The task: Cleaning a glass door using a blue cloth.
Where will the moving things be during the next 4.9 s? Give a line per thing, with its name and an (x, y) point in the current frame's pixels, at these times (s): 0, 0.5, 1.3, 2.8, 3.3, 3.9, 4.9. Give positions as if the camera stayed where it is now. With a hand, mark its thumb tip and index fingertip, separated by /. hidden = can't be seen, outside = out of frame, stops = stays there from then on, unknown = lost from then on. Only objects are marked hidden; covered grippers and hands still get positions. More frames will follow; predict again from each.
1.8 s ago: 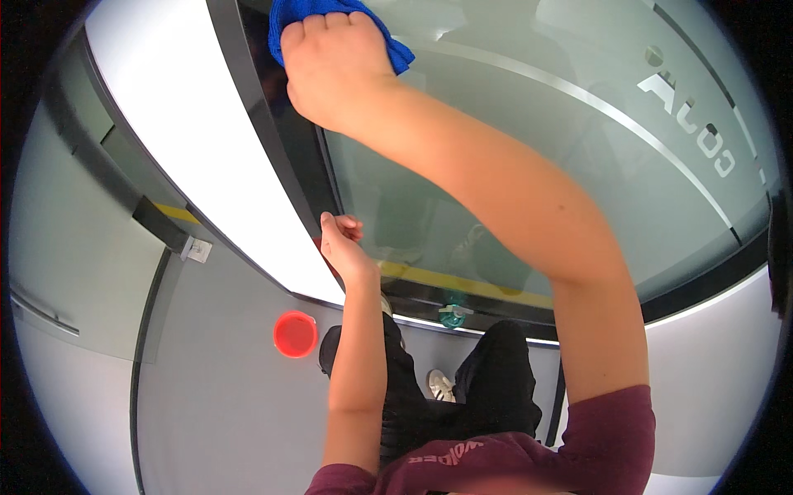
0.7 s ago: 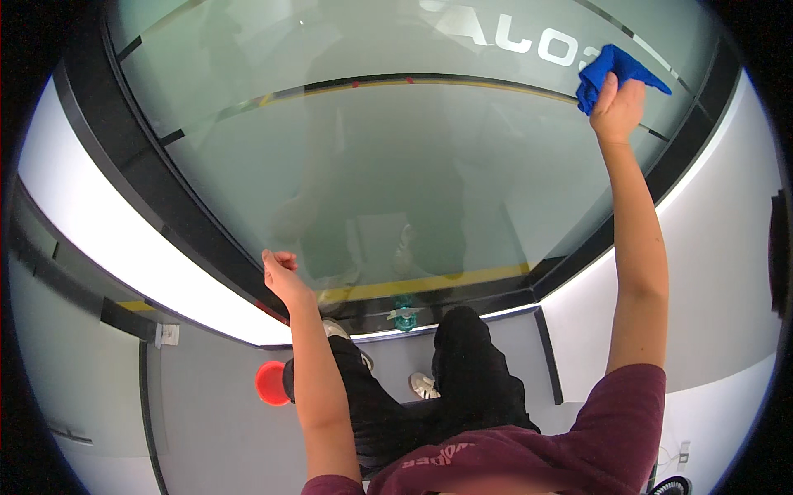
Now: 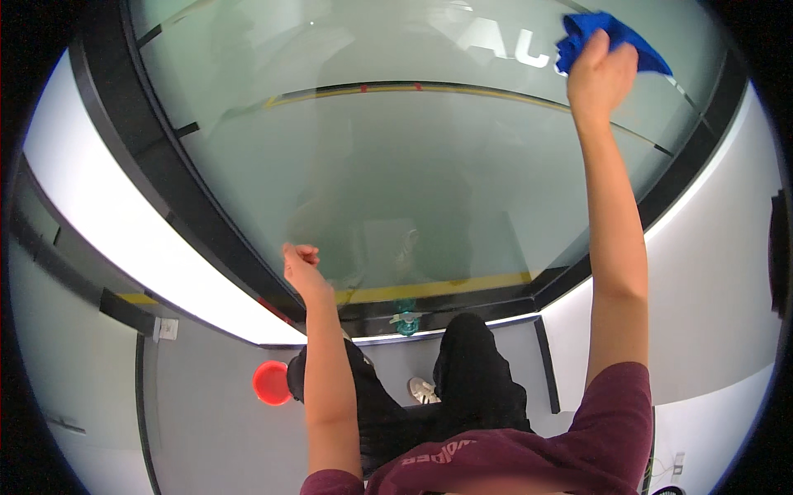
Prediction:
blue cleaning cloth: (605, 40) (222, 71) outside (136, 60) outside (674, 43) (659, 53)
left hand: (286, 244)/(308, 252) (263, 256)/(284, 260) (250, 263)/(268, 266) (260, 256)/(277, 260) (264, 252)/(281, 255) (268, 251)/(285, 256) (264, 255)/(283, 262)
right hand: (593, 32)/(607, 47) (203, 92)/(209, 65) outside (145, 66)/(136, 18) unknown

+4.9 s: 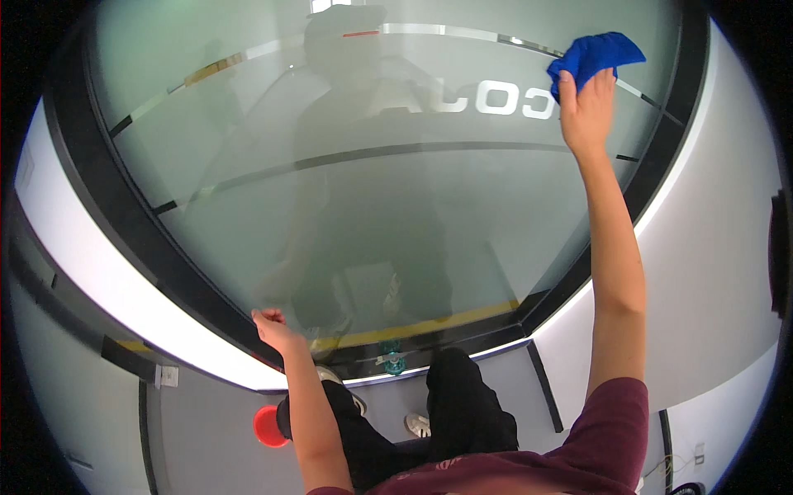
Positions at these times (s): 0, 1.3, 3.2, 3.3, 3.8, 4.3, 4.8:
blue cleaning cloth: (593, 59) (141, 170) (619, 139) (613, 137) (419, 123) (185, 196) (160, 214)
left hand: (254, 311)/(271, 317) (243, 319)/(256, 321) (260, 312)/(276, 317) (261, 312)/(277, 317) (257, 315)/(273, 320) (244, 321)/(260, 324) (242, 323)/(257, 326)
right hand: (559, 73)/(586, 55) (177, 207)/(152, 172) (595, 150)/(609, 132) (587, 149)/(603, 130) (393, 172)/(410, 132) (220, 230)/(189, 195) (192, 229)/(166, 207)

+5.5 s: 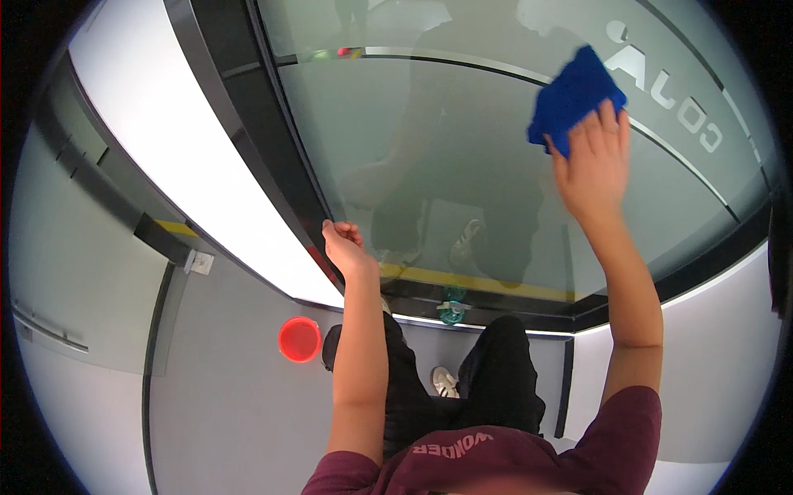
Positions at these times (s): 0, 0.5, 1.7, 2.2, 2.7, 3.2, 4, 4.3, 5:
blue cleaning cloth: (575, 99) (681, 167) (734, 231) (675, 174) (442, 71) (304, 92) (609, 164) (687, 213) (718, 250)
left hand: (327, 222)/(342, 230) (334, 219)/(348, 228) (355, 220)/(368, 232) (340, 222)/(357, 232) (333, 222)/(347, 232) (331, 222)/(347, 230) (339, 222)/(351, 231) (343, 220)/(356, 229) (351, 221)/(365, 232)
right hand: (561, 149)/(564, 110) (651, 180)/(669, 182) (715, 220)/(722, 219) (643, 185)/(651, 168) (415, 117)/(419, 92) (305, 134)/(296, 106) (590, 187)/(597, 169) (666, 218)/(676, 205) (706, 243)/(706, 244)

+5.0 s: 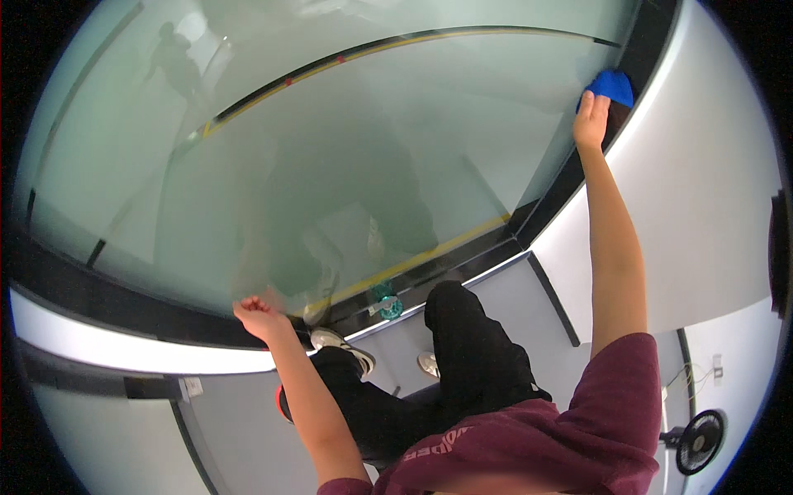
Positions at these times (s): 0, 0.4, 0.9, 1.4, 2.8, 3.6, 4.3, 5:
blue cleaning cloth: (608, 89) (551, 110) (354, 165) (179, 264) (558, 104) (551, 136) (302, 217) (192, 298)
left hand: (234, 303)/(249, 304) (225, 308)/(237, 310) (219, 315)/(232, 316) (215, 320)/(225, 322) (240, 289)/(251, 293) (228, 301)/(241, 304) (208, 324)/(220, 326) (204, 331)/(214, 333)
right hand: (587, 91)/(591, 91) (526, 112)/(536, 102) (326, 194)/(328, 171) (197, 298)/(176, 284) (527, 119)/(533, 105) (529, 141)/(535, 136) (292, 247)/(283, 229) (207, 313)/(196, 307)

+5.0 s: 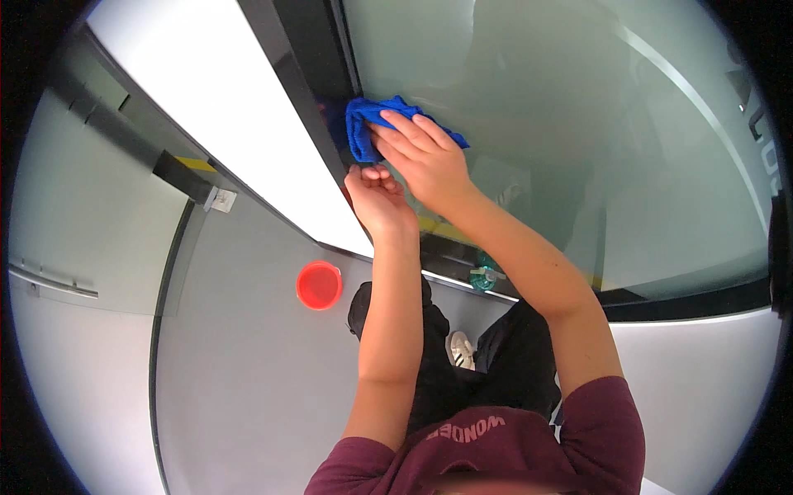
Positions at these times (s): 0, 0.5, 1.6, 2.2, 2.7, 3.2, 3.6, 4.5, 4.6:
blue cleaning cloth: (387, 126) hidden (433, 189) (405, 85) (440, 221) (527, 100) (455, 231) (478, 230) (485, 213)
left hand: (354, 167)/(369, 178) (357, 167)/(371, 179) (367, 167)/(385, 179) (343, 180)/(359, 189) (356, 170)/(372, 180) (360, 167)/(381, 178) (376, 162)/(394, 177) (382, 159)/(398, 175) (383, 163)/(399, 178)
right hand: (393, 155)/(381, 138) outside (452, 209)/(432, 194) (433, 120)/(416, 93) (459, 236)/(445, 224) (534, 138)/(518, 106) (471, 246)/(461, 238) (490, 246)/(476, 232) (498, 234)/(486, 221)

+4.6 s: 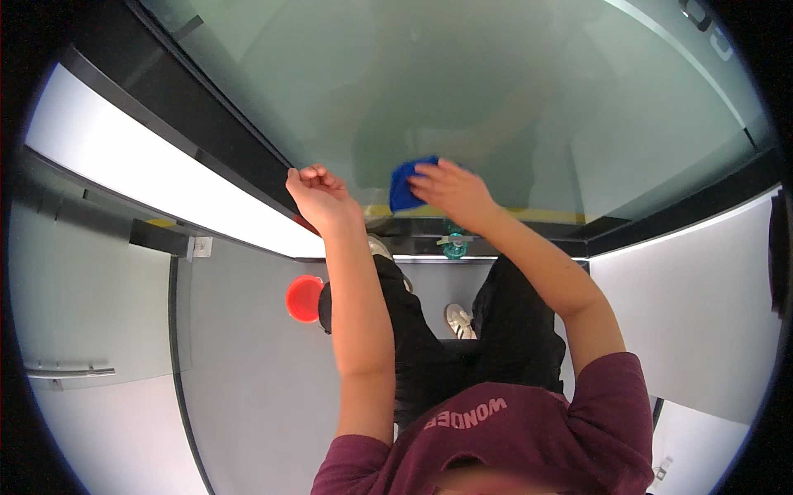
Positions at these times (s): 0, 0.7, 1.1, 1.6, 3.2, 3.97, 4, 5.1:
blue cleaning cloth: (415, 183) (441, 190) (482, 197) (534, 224) (672, 182) (605, 162) (595, 159) (592, 169)
left hand: (294, 171)/(311, 180) (305, 164)/(320, 173) (331, 150)/(342, 160) (353, 132)/(367, 144) (472, 139)/(478, 166) (424, 143)/(445, 171) (417, 145)/(439, 173) (402, 141)/(417, 167)
right hand: (435, 200)/(419, 191) (457, 206)/(440, 192) (481, 218)/(473, 193) (575, 217)/(541, 194) (660, 177)/(678, 176) (580, 157)/(612, 160) (564, 155)/(600, 156) (578, 183)/(581, 168)

